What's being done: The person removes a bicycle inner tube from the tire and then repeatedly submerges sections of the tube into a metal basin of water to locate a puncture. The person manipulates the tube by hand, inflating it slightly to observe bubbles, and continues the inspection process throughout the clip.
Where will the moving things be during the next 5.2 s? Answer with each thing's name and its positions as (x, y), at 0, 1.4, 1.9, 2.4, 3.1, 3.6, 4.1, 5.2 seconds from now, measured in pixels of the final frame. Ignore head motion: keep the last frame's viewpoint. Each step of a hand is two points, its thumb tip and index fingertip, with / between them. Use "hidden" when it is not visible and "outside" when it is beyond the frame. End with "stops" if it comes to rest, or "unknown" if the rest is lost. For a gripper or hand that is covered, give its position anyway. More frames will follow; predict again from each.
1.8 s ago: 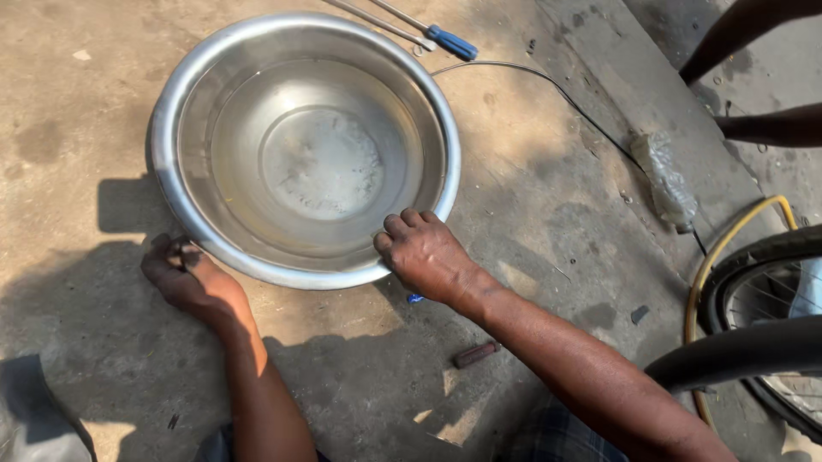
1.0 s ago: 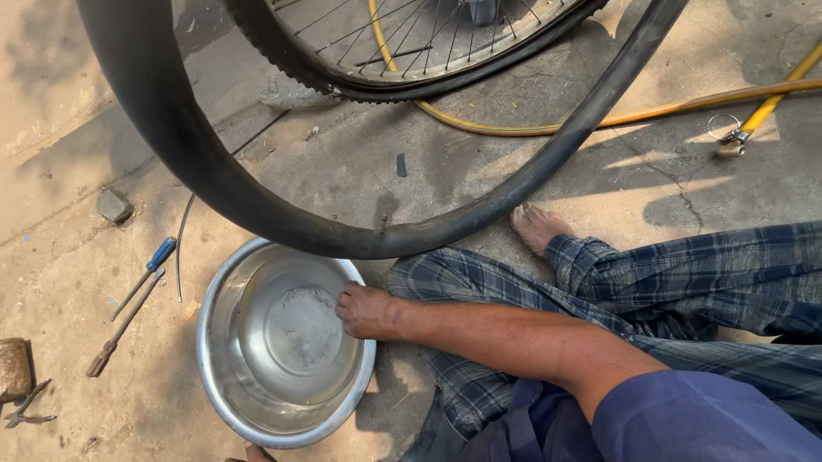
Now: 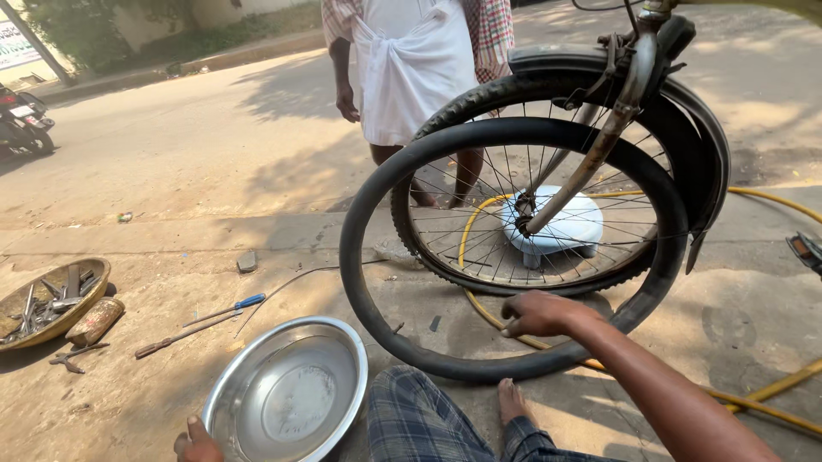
metal basin: (285, 395) hidden hidden (276, 366) (279, 401) (286, 409) (284, 405) (320, 381)
inflated black inner tube: (475, 370) (475, 370) (475, 370) (438, 359) (432, 352) (439, 349) (424, 344) (405, 380)
right hand: (503, 337)/(506, 317) (586, 411)/(590, 393) (545, 433)/(545, 422) (468, 333)/(470, 335) (388, 362)/(374, 347) (361, 329)/(359, 320) (364, 338)/(363, 329) (414, 344)/(414, 352)

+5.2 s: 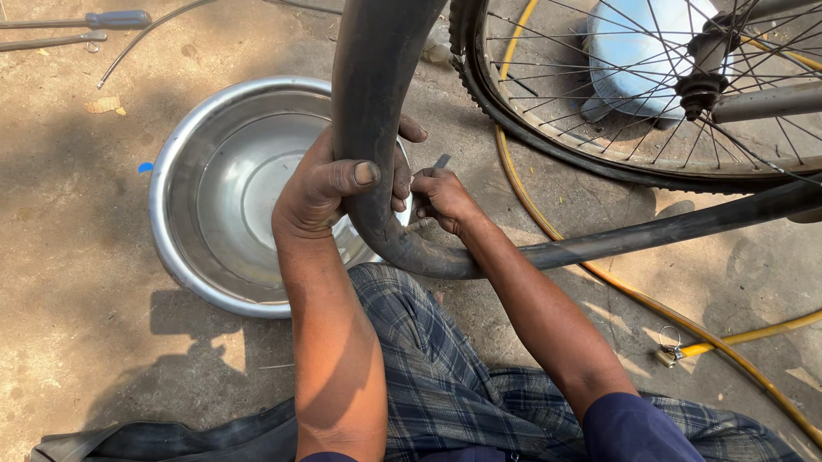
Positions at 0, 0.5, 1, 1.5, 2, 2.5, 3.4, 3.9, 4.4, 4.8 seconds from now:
metal basin: (267, 196) (335, 176) (406, 179) (422, 187) stops
inflated black inner tube: (405, 250) (428, 259) (465, 287) (472, 301) (454, 275) (460, 253) (461, 265) (460, 267) (459, 266) (452, 267)
left hand: (371, 179)/(410, 131) (368, 175)/(411, 128) (363, 174)/(416, 126) (347, 156)/(406, 113) (381, 96)/(368, 98) (399, 118)/(364, 88) unknown
right hand: (411, 180)/(407, 187) (454, 178)/(451, 185) (506, 189)/(502, 194) (523, 205)/(515, 209) (515, 333)/(530, 271) (529, 316)/(515, 267) (506, 319)/(494, 268) (500, 313)/(488, 266) stops

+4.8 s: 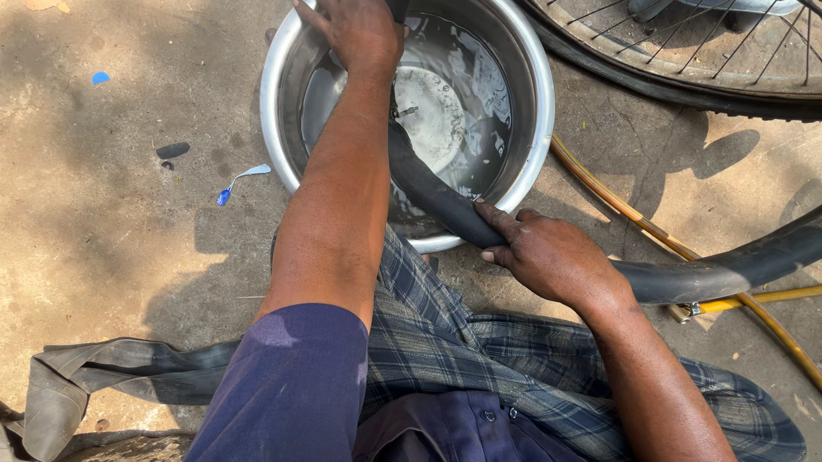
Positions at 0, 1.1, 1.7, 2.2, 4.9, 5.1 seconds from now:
inflated black inner tube: (443, 203) (444, 202) (444, 205) (444, 205) (438, 137) (437, 137)
right hand: (484, 257)/(478, 202) (484, 259)/(480, 202) (485, 259)/(479, 201) (486, 259)/(481, 203) (462, 185)/(474, 157) (463, 186)/(473, 157)

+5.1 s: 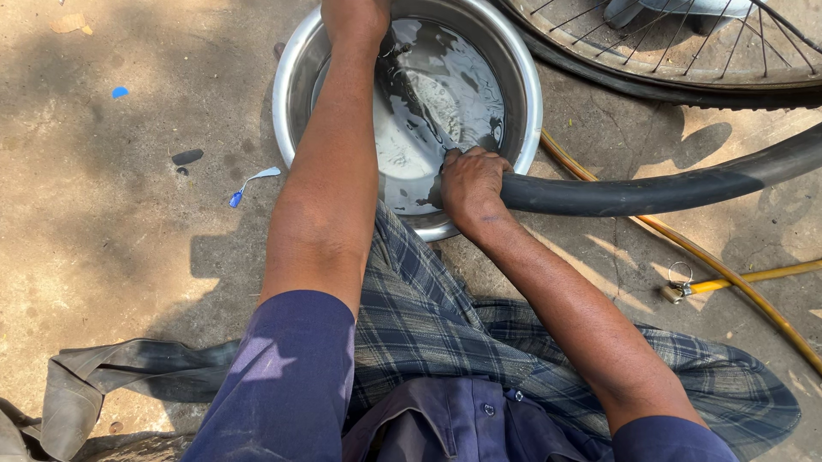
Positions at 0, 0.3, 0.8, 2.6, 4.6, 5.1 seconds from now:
inflated black inner tube: (434, 139) (433, 135) (432, 143) (423, 117) (427, 116) (430, 122)
right hand: (460, 183)/(468, 156) (459, 182)/(466, 156) (460, 183)/(464, 156) (450, 141)/(471, 126) (454, 138)/(481, 138) (460, 153)/(489, 153)

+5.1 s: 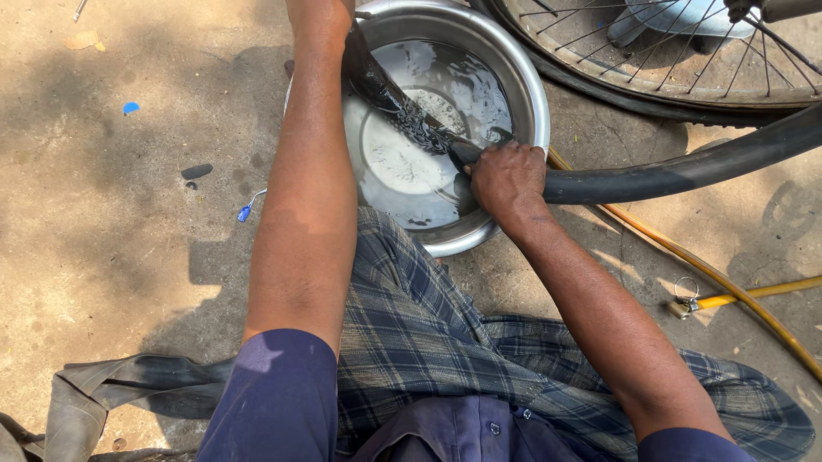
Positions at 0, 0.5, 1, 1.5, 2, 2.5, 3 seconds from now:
right hand: (469, 170)/(498, 169) (468, 169)/(497, 164) (470, 165)/(497, 170) (462, 175)/(483, 172) (456, 173)/(471, 171) (458, 175)/(486, 172) (456, 174)/(484, 167)

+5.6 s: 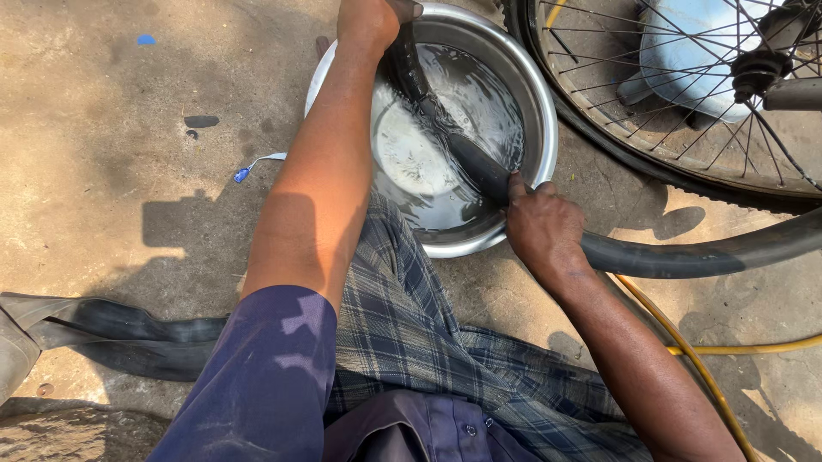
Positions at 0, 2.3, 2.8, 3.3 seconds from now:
inflated black inner tube: (473, 160) (454, 137) (464, 176) (505, 136)
left hand: (411, 2)/(385, 0) outside outside outside
right hand: (506, 208)/(516, 174) (474, 189)/(477, 155) (631, 153)/(697, 126) outside

